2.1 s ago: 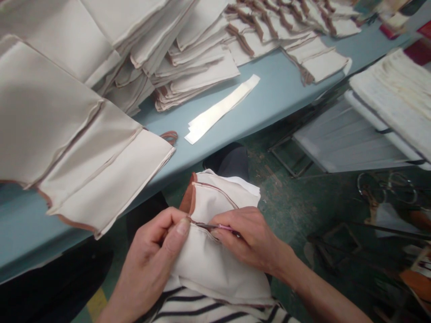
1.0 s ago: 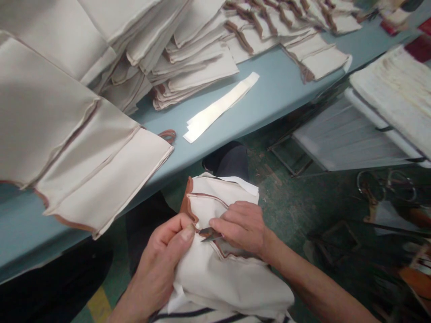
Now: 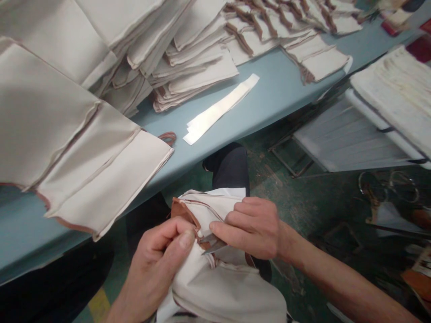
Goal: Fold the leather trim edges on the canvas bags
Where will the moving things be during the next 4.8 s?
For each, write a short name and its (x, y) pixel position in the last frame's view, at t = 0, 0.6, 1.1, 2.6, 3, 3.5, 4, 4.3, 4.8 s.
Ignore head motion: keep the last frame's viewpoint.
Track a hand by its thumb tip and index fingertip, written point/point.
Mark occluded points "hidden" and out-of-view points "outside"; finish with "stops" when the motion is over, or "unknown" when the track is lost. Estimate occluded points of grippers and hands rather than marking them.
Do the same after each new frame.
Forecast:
cream canvas bag with brown leather trim: (219, 265) (215, 271) (212, 267) (219, 271) (214, 262) (215, 239) (217, 217) (213, 226) (188, 271)
pink thread snips: (214, 243) (217, 243) (218, 235) (216, 215) (215, 211) (248, 125) (240, 113) (245, 112) (245, 112)
left hand: (204, 229)/(191, 256) (200, 239)/(200, 248) (201, 233)/(196, 247) (204, 237)/(209, 244) (205, 223)/(204, 244) unknown
right hand: (220, 233)/(212, 230) (217, 241)/(220, 254) (216, 235)/(214, 246) (204, 230)/(208, 226) (205, 221)/(204, 219) (249, 133)/(240, 142) (236, 114)/(240, 112) (228, 142)/(228, 135) (163, 266)/(177, 221)

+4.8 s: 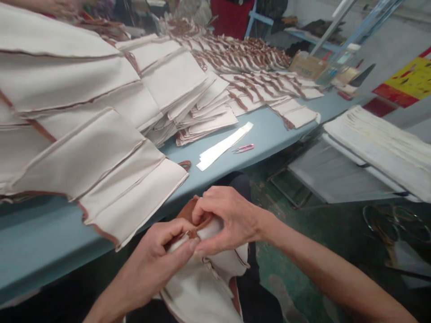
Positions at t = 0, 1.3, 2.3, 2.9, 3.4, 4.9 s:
cream canvas bag with brown leather trim: (205, 267) (226, 255) (225, 240) (224, 250) (218, 251) (204, 219)
left hand: (198, 239)/(193, 259) (220, 226)/(224, 237) unknown
right hand: (186, 262)/(196, 227) (231, 226)/(236, 231) (218, 229)/(221, 231) (221, 234)/(221, 238) (222, 232)/(223, 243) (210, 246)/(229, 258)

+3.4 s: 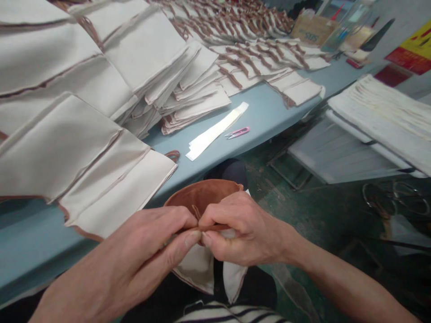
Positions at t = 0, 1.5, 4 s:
cream canvas bag with brown leather trim: (202, 251) (185, 217) (240, 280)
left hand: (191, 234)/(186, 252) (186, 250)/(183, 275) unknown
right hand: (206, 230)/(208, 241) (188, 251)/(214, 258) (238, 243)/(246, 251)

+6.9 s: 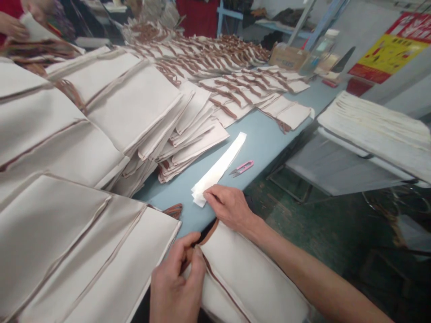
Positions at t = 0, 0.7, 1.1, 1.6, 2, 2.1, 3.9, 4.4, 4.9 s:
cream canvas bag with brown leather trim: (246, 278) (245, 265) (242, 265) (241, 262) (240, 263) (242, 264) (235, 235) hidden hidden
white strip: (220, 169) (227, 164) (223, 165) (219, 166) (222, 166) (223, 166) (236, 137) (261, 98) (285, 60)
left hand: (195, 248)/(198, 238) (200, 220)/(199, 202) (199, 224)/(199, 203) (200, 223)/(199, 203) (199, 222)/(199, 203) (199, 221)/(198, 203) (195, 218)/(195, 199) unknown
right hand: (206, 195)/(206, 202) (207, 191)/(209, 202) (205, 201)/(206, 203) (207, 197)/(208, 204) (210, 198)/(208, 206) (208, 197)/(207, 205) (248, 107)/(253, 104) (279, 79)/(275, 79) (291, 51)/(289, 62)

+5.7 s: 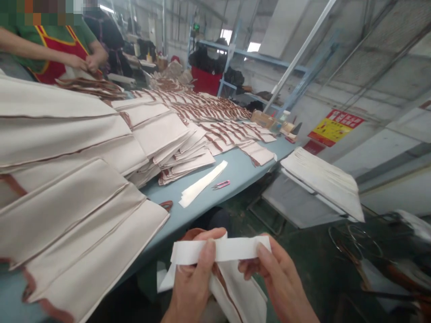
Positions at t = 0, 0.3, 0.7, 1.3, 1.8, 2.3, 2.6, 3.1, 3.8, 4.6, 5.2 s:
cream canvas bag with brown leather trim: (229, 285) (223, 281) (194, 246) (207, 260) (200, 258) (197, 266) (198, 268) (209, 261) (209, 254) stops
white strip: (222, 249) (218, 259) (208, 257) (227, 242) (204, 263) (206, 275) (210, 277) (230, 282) (220, 279) (215, 276) (211, 275)
left hand: (209, 239)/(216, 232) (215, 246)/(223, 244) (221, 264)/(232, 263) (184, 244)/(179, 273) (190, 292)/(187, 307) (176, 295)/(174, 304) (179, 293)/outside (202, 268)/(198, 292) (203, 260)/(197, 289) (199, 259)/(196, 287) (193, 261)/(196, 281)
right hand: (257, 239)/(246, 251) (251, 249)/(248, 255) (202, 261)/(202, 260) (221, 230)/(223, 243) (202, 257)/(204, 268) (198, 268)/(200, 280) (196, 272)/(198, 284) (213, 278)/(212, 291) (206, 268)/(205, 281) (204, 262)/(201, 273) (203, 258)/(199, 266)

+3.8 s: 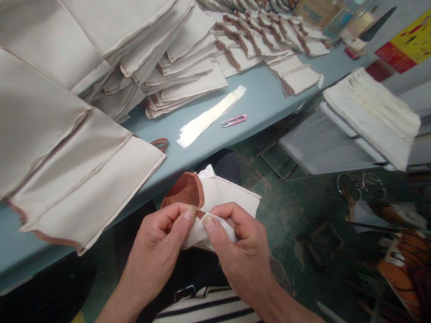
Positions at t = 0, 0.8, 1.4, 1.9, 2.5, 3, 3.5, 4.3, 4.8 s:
cream canvas bag with brown leather trim: (209, 202) (208, 199) (208, 198) (207, 202) (200, 215) (207, 213) (210, 246) (209, 249) (194, 242)
white strip: (221, 229) (215, 224) (210, 222) (218, 221) (197, 240) (191, 230) (192, 257) (183, 256) (189, 259)
left hand: (200, 209)/(194, 234) (195, 207)/(194, 230) (189, 208)/(195, 224) (196, 219)/(205, 216) (187, 227)/(188, 231) (178, 218)/(180, 228) (180, 232)/(178, 247) (182, 227)/(174, 245) (182, 224)/(184, 244)
right hand: (203, 218)/(203, 229) (203, 210)/(199, 219) (201, 205)/(197, 212) (206, 208)/(210, 210) (177, 226)/(195, 228) (193, 209)/(194, 214) (181, 221)/(181, 227) (189, 210)/(190, 221) (175, 227)/(196, 222)

